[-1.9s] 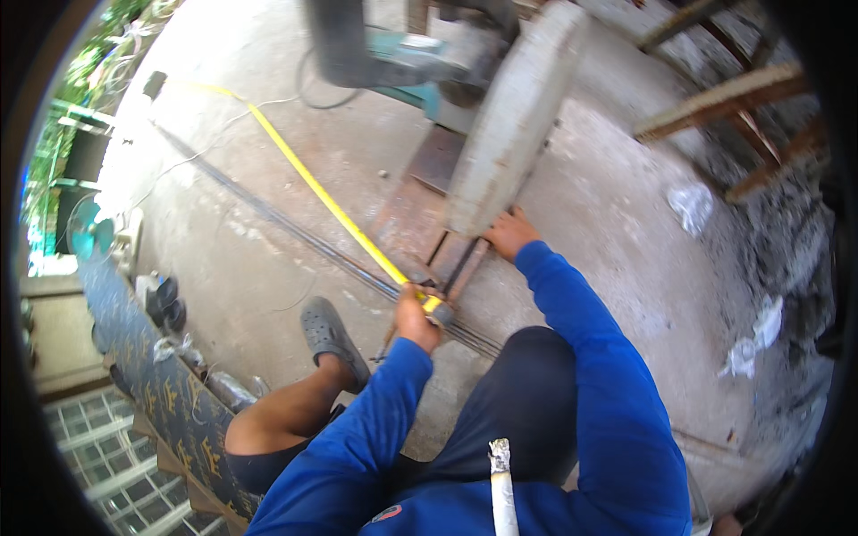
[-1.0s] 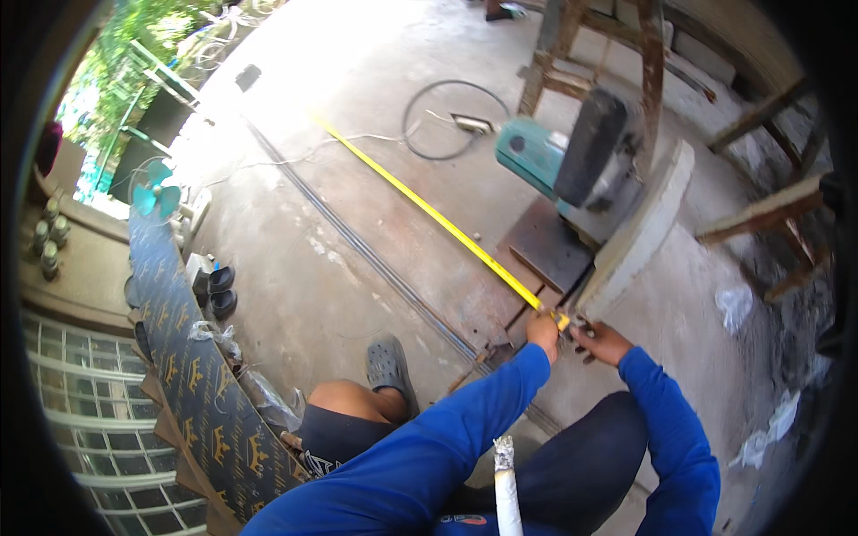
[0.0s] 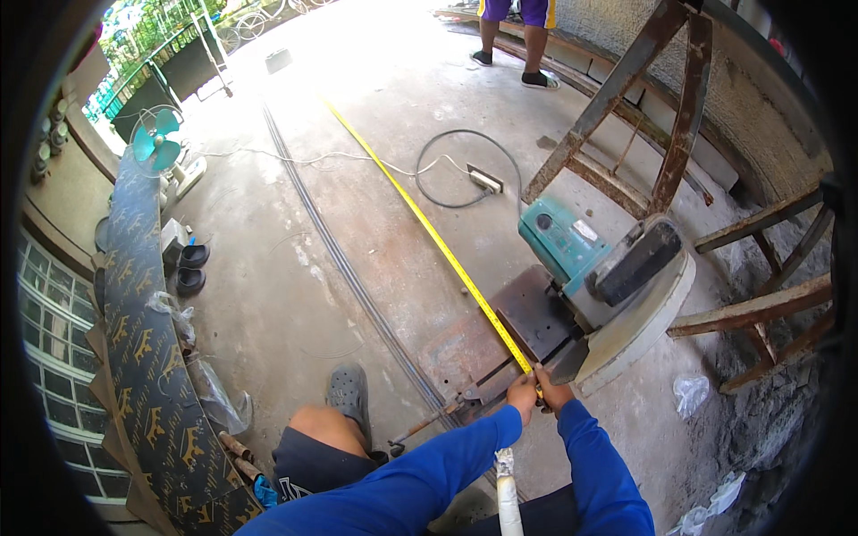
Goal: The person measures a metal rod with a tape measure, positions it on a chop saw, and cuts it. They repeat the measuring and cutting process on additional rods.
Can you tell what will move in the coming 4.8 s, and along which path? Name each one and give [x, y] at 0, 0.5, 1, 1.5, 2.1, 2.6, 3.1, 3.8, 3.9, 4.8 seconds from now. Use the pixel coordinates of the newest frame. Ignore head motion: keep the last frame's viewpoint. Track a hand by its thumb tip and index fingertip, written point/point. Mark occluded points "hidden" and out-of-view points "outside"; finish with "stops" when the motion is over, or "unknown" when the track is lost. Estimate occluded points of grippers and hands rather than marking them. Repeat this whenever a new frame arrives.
yellow tape measure: [539, 389] [546, 388] [545, 392] [542, 395] [531, 400] [548, 411] [543, 398] [533, 391] stops
left hand: [532, 371]/[539, 374] [522, 354]/[529, 358] [456, 297]/[462, 299] [466, 293]/[472, 297] [452, 285]/[457, 290] [444, 281]/[450, 286] [439, 289]/[444, 295] [457, 115]/[459, 120] [476, 82]/[483, 89] [568, 157]/[561, 128]
right hand: [537, 372]/[531, 380] [543, 385]/[545, 391] [542, 390]/[543, 396] [539, 397]/[539, 401] [526, 396]/[527, 398] [544, 407]/[545, 411] [544, 396]/[546, 398] [537, 394]/[538, 393] stops

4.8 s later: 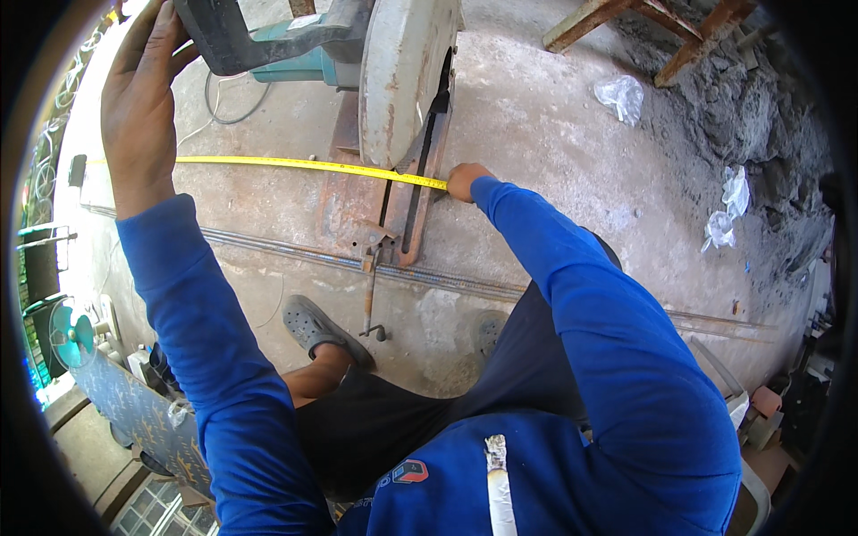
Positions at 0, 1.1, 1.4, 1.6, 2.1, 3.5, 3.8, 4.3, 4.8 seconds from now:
yellow tape measure: [446, 186] [468, 193] [456, 194] [441, 197] [456, 216] [461, 213] [469, 205] [476, 213] [469, 212]
left hand: [157, 25]/[161, 8] [430, 194]/[436, 200] [439, 191]/[456, 191] [433, 190]/[452, 185] [431, 200]/[448, 198] [436, 202]/[452, 197] [443, 196]/[455, 191] [452, 204]/[462, 199] [444, 203]/[458, 197]
right hand: [454, 188]/[458, 186] [471, 183]/[479, 186] [460, 188]/[468, 192] [442, 193]/[452, 190] [463, 153]/[454, 155] [447, 170]/[457, 173] [450, 160]/[462, 163] [438, 158]/[454, 158] [431, 165]/[444, 157]

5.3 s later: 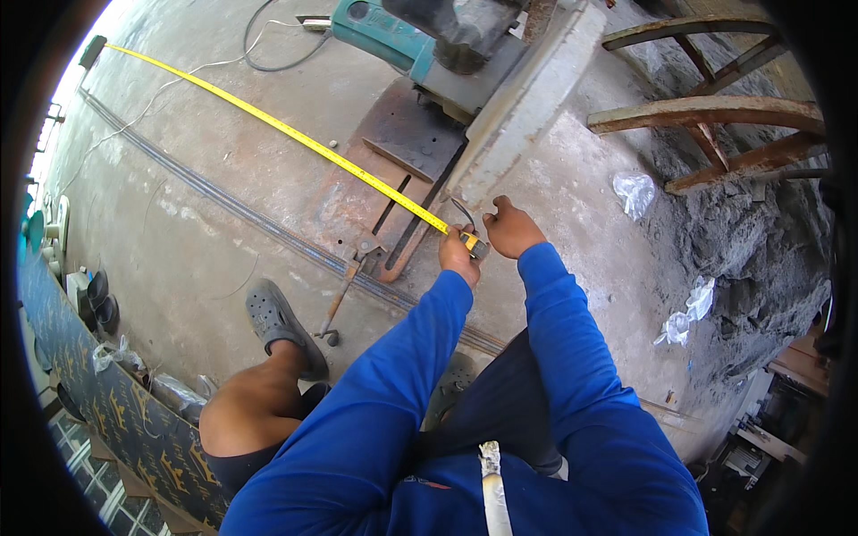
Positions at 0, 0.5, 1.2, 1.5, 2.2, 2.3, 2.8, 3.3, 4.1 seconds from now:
right hand: [485, 218]/[498, 209] [478, 224]/[488, 212] [479, 225]/[488, 215] [475, 224]/[484, 216] [481, 218]/[491, 206] [477, 212]/[489, 201] [440, 210]/[433, 194] [445, 205]/[435, 192] [458, 207]/[456, 174]

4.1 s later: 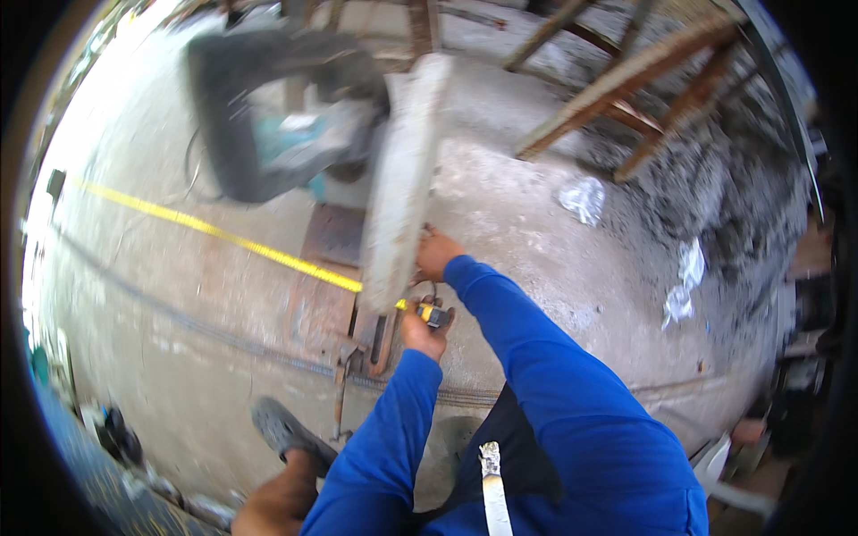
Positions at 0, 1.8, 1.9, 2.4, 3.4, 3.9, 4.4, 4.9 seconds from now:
yellow tape measure: [430, 315] [423, 326] [424, 321] [431, 306] [431, 295] [432, 296] [450, 287] [462, 283]
teal and grey chop saw: [349, 174] [349, 174] [349, 174] [349, 174] [349, 174] [349, 174] [349, 174] [369, 182]
left hand: [411, 300]/[418, 297] [405, 307]/[417, 302] [404, 304]/[417, 299] [409, 292]/[419, 287] [407, 284]/[416, 277] [411, 282]/[418, 277] [431, 276]/[432, 272] [426, 267]/[431, 266]
right hand: [417, 283]/[405, 253] [405, 291]/[396, 265] [404, 288]/[395, 260] [414, 270]/[402, 245] [438, 267]/[436, 253] [443, 258]/[440, 247] unknown

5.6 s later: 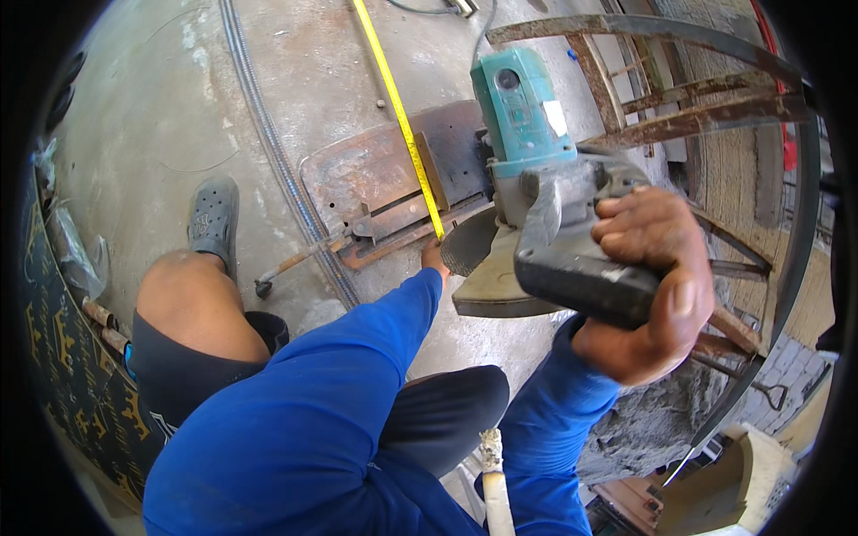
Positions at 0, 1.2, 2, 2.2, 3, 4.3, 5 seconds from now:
yellow tape measure: [441, 240] [427, 237] [426, 241] [427, 243] [410, 254] [372, 302] [66, 234]
teal and grey chop saw: [530, 208] [427, 137] [370, 118] [371, 122] [458, 170] [583, 172] [549, 164]
left hand: [453, 233]/[455, 235] [430, 217]/[433, 220] [427, 217]/[432, 219] [428, 220]/[434, 223] [415, 238]/[419, 241] [373, 274]/[380, 275] [74, 168]/[88, 187]
right hand: [683, 285]/[612, 238] [250, 281]/[246, 250] [192, 198]/[220, 163] [232, 190]/[236, 136] [287, 274]/[327, 250] [729, 201]/[692, 192] [471, 474]/[474, 465]

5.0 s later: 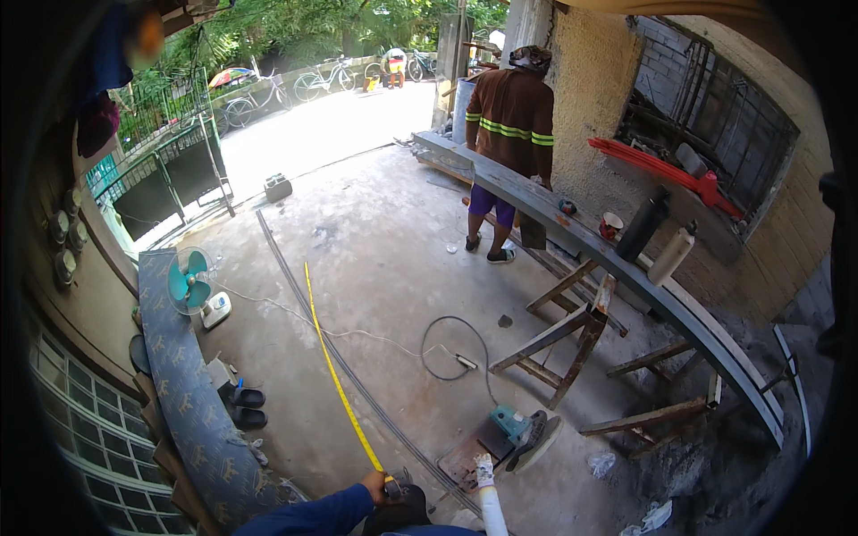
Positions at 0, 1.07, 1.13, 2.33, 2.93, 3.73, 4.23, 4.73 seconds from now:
yellow tape measure: [390, 486] [290, 524] [291, 526] [300, 479] [297, 464] [255, 451] [322, 494] outside
lit cigarette: [491, 498] hidden outside hidden [483, 532] [511, 522] [493, 508] [459, 535]
left hand: [390, 474]/[399, 477] [298, 523]/[290, 520] [300, 527]/[292, 523] [305, 466]/[308, 470] [297, 451]/[301, 456] [271, 455]/[273, 453] [323, 500]/[324, 498] outside

